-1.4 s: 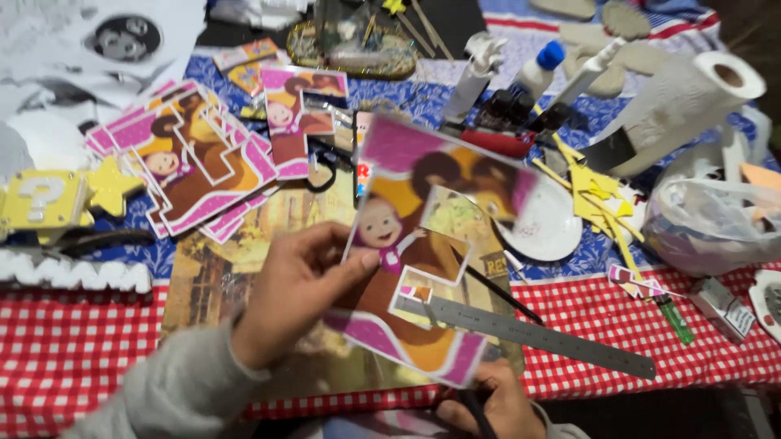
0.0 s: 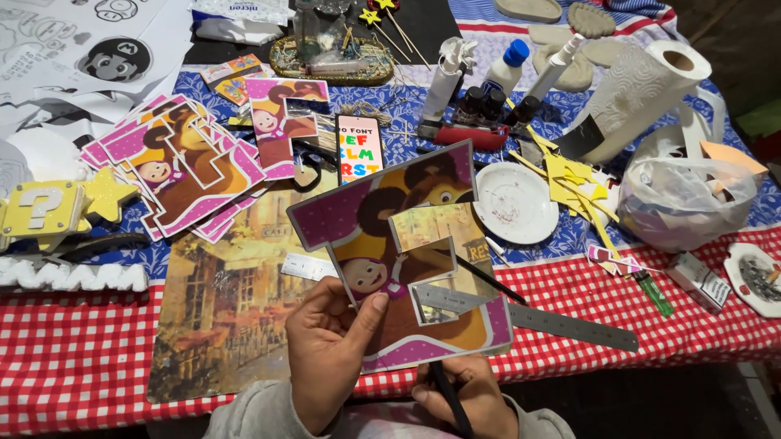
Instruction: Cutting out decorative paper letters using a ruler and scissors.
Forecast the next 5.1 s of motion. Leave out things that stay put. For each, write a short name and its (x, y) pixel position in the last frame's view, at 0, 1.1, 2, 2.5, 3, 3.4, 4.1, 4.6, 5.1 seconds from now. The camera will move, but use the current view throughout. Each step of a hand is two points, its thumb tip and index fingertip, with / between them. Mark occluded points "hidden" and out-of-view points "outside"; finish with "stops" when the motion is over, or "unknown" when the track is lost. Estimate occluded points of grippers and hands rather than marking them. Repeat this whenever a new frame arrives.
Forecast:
pink cartoon-print paper letter E: (397, 260) (394, 255) (375, 265) (386, 254) (388, 264) (402, 288) (405, 309) (396, 323) (385, 324)
black-handled scissors: (448, 393) (444, 385) (499, 271) (541, 224) (520, 249) (540, 212) (514, 217) (503, 221) (466, 336)
left hand: (379, 300)/(372, 294) (372, 291)/(367, 281) (359, 293)/(362, 277) (392, 320)/(388, 286) (396, 314)/(394, 280) (252, 277)/(367, 266) (380, 293)/(392, 272) (397, 304)/(402, 299) (378, 301)/(380, 299)
right hand: (417, 396)/(421, 389) (424, 388)/(425, 378) (456, 303)/(466, 274) (484, 250)/(495, 223) (469, 269)/(480, 245) (487, 251)/(493, 218) (466, 245)/(474, 216) (466, 248)/(467, 230) (448, 362)/(439, 333)

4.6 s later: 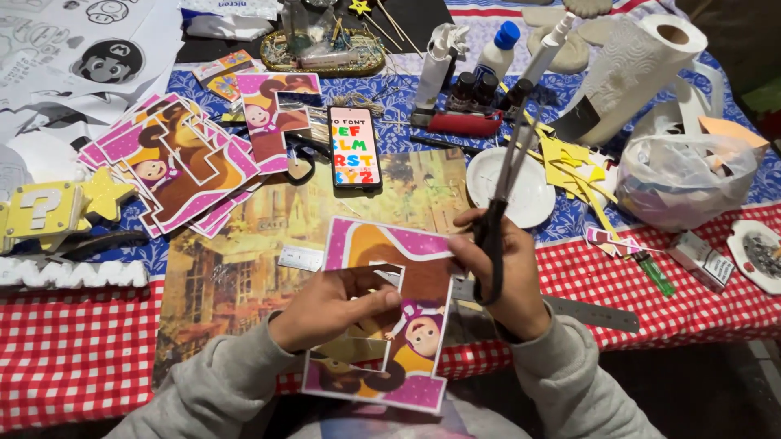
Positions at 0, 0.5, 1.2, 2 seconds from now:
black-handled scissors: (495, 215) (463, 331) (447, 314) (444, 311)
left hand: (391, 301)/(397, 296) (371, 298)/(375, 296) (380, 304)/(386, 295) (376, 303)/(383, 297)
right hand: (458, 243)/(460, 225) (445, 358)/(437, 329) (427, 335)/(416, 314) (423, 327)/(415, 317)

